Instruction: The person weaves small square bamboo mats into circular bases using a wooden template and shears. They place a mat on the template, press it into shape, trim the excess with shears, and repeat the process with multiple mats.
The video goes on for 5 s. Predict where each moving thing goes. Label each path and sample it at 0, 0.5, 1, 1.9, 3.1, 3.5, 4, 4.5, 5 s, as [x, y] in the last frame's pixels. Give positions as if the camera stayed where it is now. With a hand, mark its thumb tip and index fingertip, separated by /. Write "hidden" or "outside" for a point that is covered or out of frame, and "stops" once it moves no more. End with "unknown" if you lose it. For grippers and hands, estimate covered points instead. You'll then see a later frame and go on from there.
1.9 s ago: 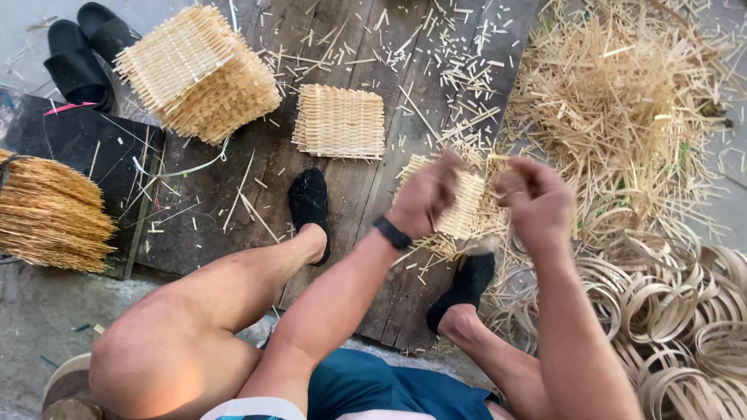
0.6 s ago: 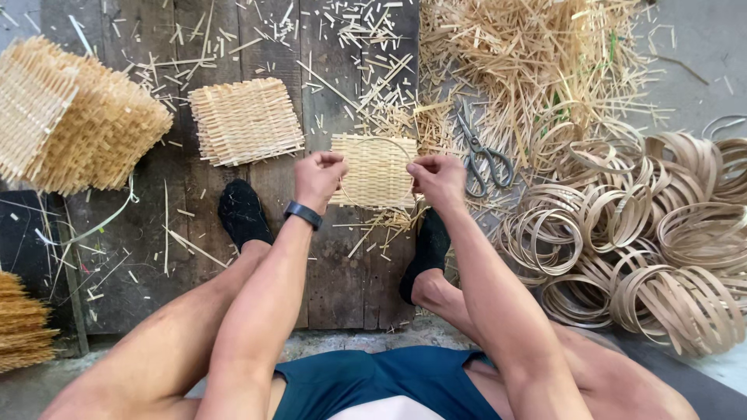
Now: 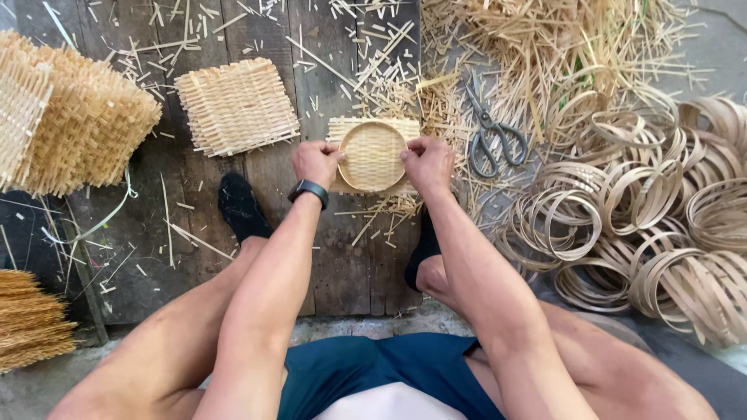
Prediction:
thin bamboo ring: [372, 156] [374, 159] [376, 163] [379, 154] [366, 153] [382, 166] [393, 137] [391, 147] [390, 151]
woven bamboo mat: [373, 155] [373, 155] [373, 155] [380, 148] [369, 154] [385, 162] [397, 126] [396, 137] [395, 142]
round wooden template with block handle: hidden hidden hidden hidden hidden [383, 163] [394, 140] [393, 149] [393, 153]
metal shears: [488, 125] [488, 125] [488, 125] [488, 125] [488, 125] [482, 132] [475, 149] [435, 152] [441, 153]
left hand: [343, 153]/[337, 149] [342, 155]/[337, 149] [348, 146]/[343, 145] [368, 118]/[369, 116] [351, 140]/[348, 126] [374, 196]/[377, 187] [404, 170]/[407, 132] [407, 172]/[383, 127] [397, 176]/[388, 133]
right hand: [405, 153]/[411, 144] [409, 154]/[413, 150] [408, 158]/[416, 150] [399, 134]/[407, 129] [533, 135]/[544, 144] [481, 165]/[498, 147] [463, 169]/[479, 166] [452, 168]/[467, 150] [450, 161]/[474, 156]

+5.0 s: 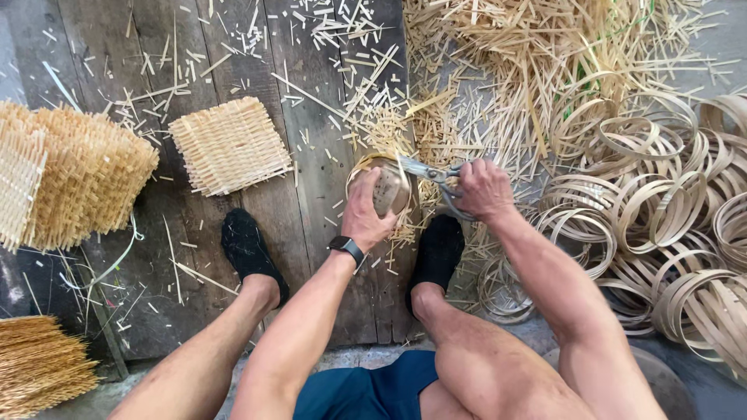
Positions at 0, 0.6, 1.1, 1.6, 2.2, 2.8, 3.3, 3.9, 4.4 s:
metal shears: [439, 176] [438, 178] [437, 176] [433, 173] [435, 170] [436, 178] [446, 172] [460, 157] [457, 169]
left hand: [388, 210]/[375, 169] [386, 210]/[370, 175] [383, 217]/[389, 183] [386, 212]/[368, 172] [380, 206]/[367, 171] [393, 210]/[381, 175] [393, 216]/[399, 190] [370, 181]/[345, 161] [376, 178]/[366, 166]
right hand: [446, 186]/[472, 180] [454, 184]/[471, 177] [456, 185]/[473, 168] [446, 185]/[467, 175] [443, 189]/[468, 166] [453, 187]/[471, 176] [457, 187]/[479, 176] [470, 176]/[485, 171] [460, 188]/[479, 188]

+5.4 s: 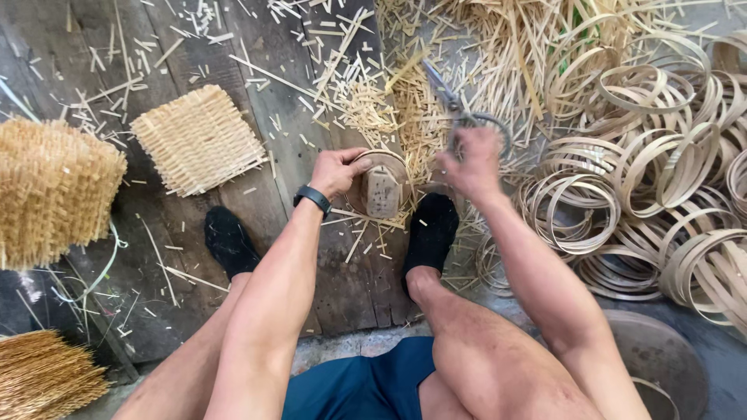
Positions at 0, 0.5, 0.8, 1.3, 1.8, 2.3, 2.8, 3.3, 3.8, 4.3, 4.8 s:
thin bamboo ring: [378, 184] [378, 182] [375, 185] [360, 184] [364, 184] [358, 180] [353, 196] [326, 189] hidden hidden hidden
woven bamboo mat: hidden hidden hidden hidden hidden hidden [354, 193] [326, 189] hidden hidden hidden
round wooden template with block handle: [381, 188] [379, 183] [377, 180] [360, 183] [364, 183] [364, 185] [377, 201] [405, 195] [381, 204] [357, 183] [355, 179]
woven bamboo mat: [197, 140] [197, 140] [197, 140] [197, 140] [197, 140] [197, 140] [197, 140] [197, 140] [197, 140] [200, 146] [164, 121]
left hand: [367, 163]/[364, 152] [367, 157]/[362, 148] [360, 153]/[360, 147] [335, 193]/[348, 190] [342, 200]/[350, 190] [338, 196]/[332, 178] [357, 187]/[357, 170] [305, 153]/[308, 151] [359, 172]/[366, 184] [230, 169]/[209, 130] [159, 148]/[153, 136]
right hand: [439, 158]/[455, 140] [400, 163]/[405, 165] [401, 164]/[403, 168] [391, 185]/[395, 185] [391, 194]/[395, 198] [395, 187]/[408, 178] [374, 199]/[378, 193] [417, 188]/[410, 190] [407, 198]/[391, 188] [385, 188]/[378, 185] [402, 178]/[395, 181]

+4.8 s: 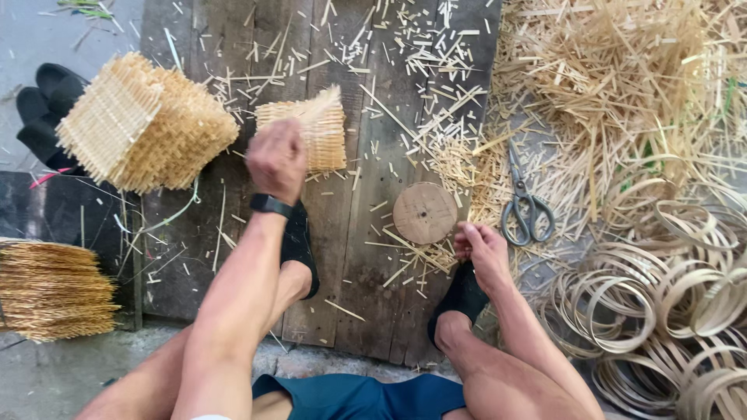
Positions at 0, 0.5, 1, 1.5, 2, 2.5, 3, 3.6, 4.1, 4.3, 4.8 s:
woven bamboo mat: hidden [415, 213] [409, 210] [415, 210] [417, 207] [419, 212] [431, 216] [432, 214] [431, 211] [430, 213] [433, 205]
woven bamboo mat: [309, 113] [416, 209] [411, 206] [414, 206] [331, 99] [299, 152] stops
left hand: [294, 131]/[297, 121] [436, 239]/[435, 215] [361, 200]/[355, 195] [414, 254]/[427, 208] [316, 163]/[315, 146] [398, 210]/[391, 201] [395, 211]/[394, 203] [401, 218]/[383, 201] [416, 246]/[411, 242] [415, 248]/[410, 240] [446, 269]/[445, 267]
right hand: [469, 226]/[459, 227] [466, 220]/[465, 218] [469, 224]/[466, 224] [467, 227]/[461, 225] [468, 225]/[465, 224] [460, 222]/[465, 217] [458, 223]/[465, 210] [460, 221]/[469, 213] [459, 220]/[468, 211] [460, 220]/[475, 209] [607, 333]/[620, 332]

